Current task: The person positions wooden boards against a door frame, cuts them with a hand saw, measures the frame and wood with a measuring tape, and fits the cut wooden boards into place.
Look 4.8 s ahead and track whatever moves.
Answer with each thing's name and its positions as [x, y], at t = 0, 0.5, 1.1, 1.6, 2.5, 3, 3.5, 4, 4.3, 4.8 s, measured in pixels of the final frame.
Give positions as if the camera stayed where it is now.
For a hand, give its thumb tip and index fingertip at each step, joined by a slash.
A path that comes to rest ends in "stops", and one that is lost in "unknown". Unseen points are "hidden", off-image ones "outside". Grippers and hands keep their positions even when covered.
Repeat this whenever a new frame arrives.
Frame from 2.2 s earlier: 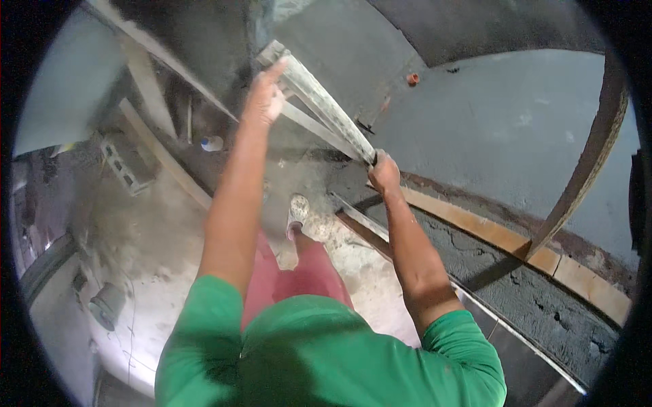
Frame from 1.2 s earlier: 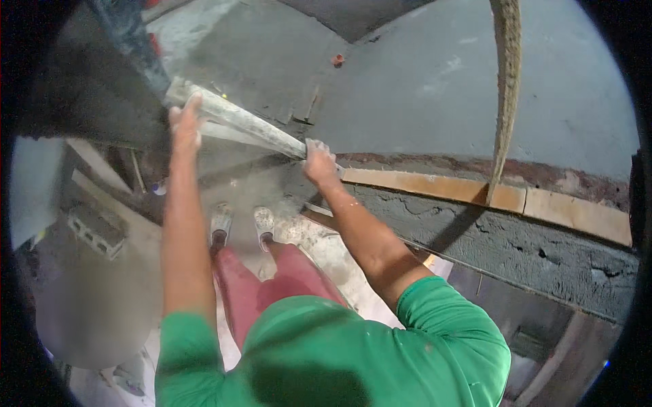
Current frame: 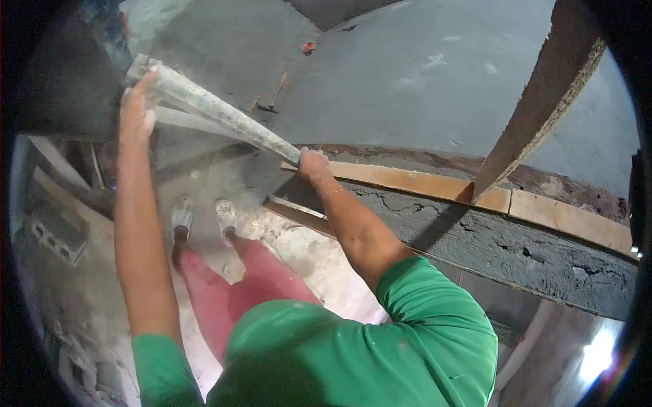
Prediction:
whitish cement-stained wooden brace: [216, 108] [216, 107] [215, 111] [224, 114] [182, 87] [180, 83] [189, 92] [219, 101] [227, 104] [231, 108]
left hand: [155, 71]/[153, 66] [156, 72]/[156, 63] [157, 72]/[157, 63] [159, 71]/[155, 69] [168, 74]/[162, 74] [174, 74]/[164, 75] [171, 73]/[157, 74] [169, 70]/[159, 71] [164, 75]/[132, 81] [160, 73]/[135, 78]
right hand: [305, 160]/[308, 156] [304, 162]/[307, 157] [304, 166]/[309, 157] [332, 197]/[341, 174] [183, 105]/[197, 63] [191, 101]/[194, 72] [190, 102]/[196, 72] [290, 126]/[292, 141] [300, 130]/[294, 151] [299, 132]/[299, 146]

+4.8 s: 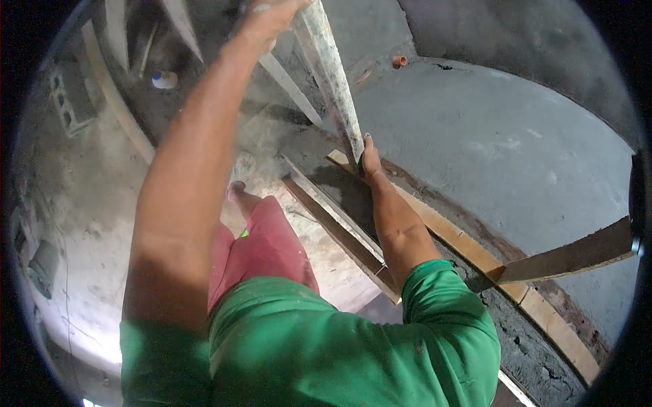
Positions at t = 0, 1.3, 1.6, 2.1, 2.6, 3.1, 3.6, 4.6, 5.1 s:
whitish cement-stained wooden brace: [331, 76] [311, 10] [308, 15] [335, 86] stops
green measuring tape: hidden hidden hidden hidden [228, 241] [228, 241] [228, 241] [217, 233] [233, 283]
left hand: outside [321, 42]/[325, 47] [322, 43]/[317, 52] [201, 157]/[200, 138] [161, 145]/[161, 151] [210, 235]/[211, 219] [247, 229]/[244, 213] [240, 202]/[245, 200] [214, 323]/[212, 320]
right hand: [369, 136]/[357, 147] outside/[359, 9] [382, 19]/[366, 43] [266, 249]/[267, 243] [229, 289]/[226, 290] [186, 331]/[180, 328] [197, 329]/[195, 326] [178, 319]/[184, 317] [247, 301]/[243, 297]

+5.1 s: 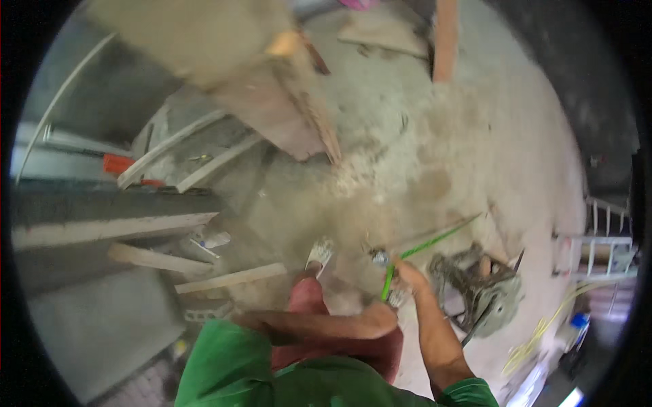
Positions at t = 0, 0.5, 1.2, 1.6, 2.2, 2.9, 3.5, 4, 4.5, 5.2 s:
green measuring tape: [397, 263] [408, 284] [345, 247] [341, 262] [312, 192] [326, 185] [328, 184] [329, 191] [330, 190] [385, 259]
left hand: [384, 318]/[381, 318] [341, 280]/[357, 291] [270, 222]/[280, 219] [278, 212]/[296, 216] [255, 180]/[266, 182] [268, 168]/[276, 163] [270, 169]/[278, 163] [266, 170]/[273, 162] [269, 167]/[276, 162] [245, 267]/[256, 263]
right hand: [393, 261]/[390, 263] [378, 348]/[384, 323] [439, 388]/[439, 370] [344, 317]/[359, 289] [289, 243]/[296, 249] [296, 224]/[300, 225] [295, 225]/[300, 229] [292, 226]/[297, 228] [296, 227]/[301, 229] [370, 308]/[373, 308]

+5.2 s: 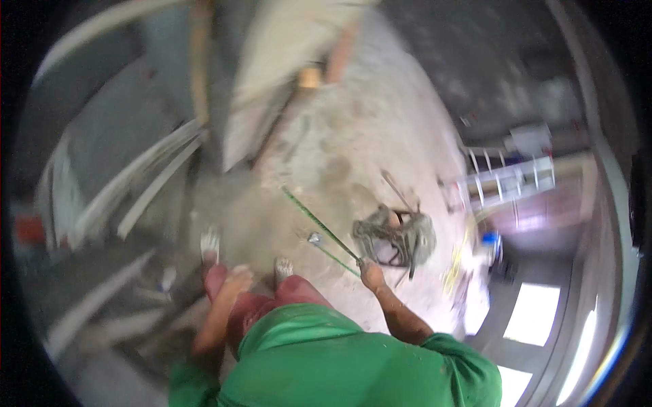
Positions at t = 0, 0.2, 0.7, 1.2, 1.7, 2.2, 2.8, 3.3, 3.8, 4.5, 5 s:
green measuring tape: [331, 234] [336, 255] [376, 313] [387, 304] [390, 306] [393, 336] [390, 338] [394, 341] [366, 336] [365, 339] [391, 332]
thin light-brown wooden strip: hidden hidden [416, 266] [416, 266] [416, 266] [416, 266] [416, 266] [416, 266] [416, 266] [414, 270] [449, 273]
left hand: [242, 275]/[244, 269] [214, 268]/[216, 267] [238, 221]/[237, 221] [262, 256]/[260, 248] [270, 239]/[265, 234] [316, 222]/[313, 220] [402, 288]/[396, 284] [417, 279]/[413, 278] [405, 279]/[401, 277] [410, 280]/[406, 281] [452, 274]/[450, 276]
right hand: [355, 263]/[354, 264] [375, 281]/[375, 276] [385, 331]/[389, 326] [395, 342]/[395, 341] [408, 357]/[408, 354] [437, 369]/[435, 366] [438, 378]/[435, 376] [458, 368]/[455, 369] [445, 393]/[441, 393] [437, 392]/[433, 392] [457, 365]/[455, 365]

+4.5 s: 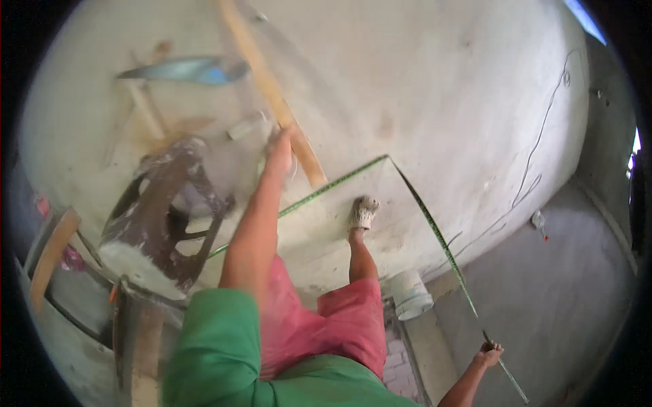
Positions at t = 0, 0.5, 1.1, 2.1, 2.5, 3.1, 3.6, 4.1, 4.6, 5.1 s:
green measuring tape: [407, 183] [422, 176] [437, 180] [214, 278] [275, 246] [208, 298] stops
thin light-brown wooden strip: [271, 92] [175, 225] [221, 401] [234, 379] [227, 395] [206, 376] [178, 350] [146, 313] [153, 299] [151, 308]
left hand: [290, 127]/[294, 126] [167, 249]/[192, 225] outside outside/[247, 400] [230, 399]/[227, 393] [209, 383]/[208, 377] [214, 365]/[210, 356] [241, 341]/[249, 335] [221, 341]/[232, 338] [223, 339]/[234, 335]
right hand: [503, 349]/[501, 342] [548, 328]/[548, 319] [555, 369]/[560, 347] [254, 406]/[252, 399] [194, 365]/[191, 357] [170, 377]/[160, 371] [189, 366]/[184, 363] [167, 323]/[165, 321] [169, 310]/[168, 311] [170, 317]/[169, 316]

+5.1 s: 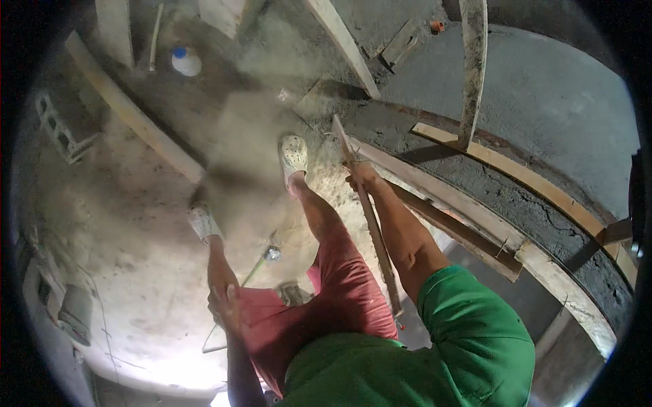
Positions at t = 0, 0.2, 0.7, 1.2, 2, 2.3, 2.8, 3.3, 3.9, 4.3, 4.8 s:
thin light-brown wooden strip: [369, 212] [368, 198] [320, 187] [314, 190] [311, 189] [313, 183] [318, 176] [336, 172] [393, 204] [423, 176] [444, 159]
left hand: [231, 287]/[213, 287] [229, 286]/[211, 288] [295, 257]/[296, 258] [290, 256]/[287, 258] [288, 259]/[285, 256] [286, 246]/[282, 247] [296, 241]/[291, 235] [316, 239]/[316, 243] [263, 257]/[275, 251] [223, 281]/[224, 276] [246, 227]/[242, 224]
right hand: [350, 164]/[350, 170] [352, 150]/[350, 157] [321, 159]/[321, 164] [316, 165]/[318, 170] [314, 161]/[320, 161] [318, 153]/[317, 161] [329, 146]/[330, 147] [330, 150]/[340, 149] [380, 195]/[387, 186] [408, 176]/[409, 167] [423, 156]/[425, 151]

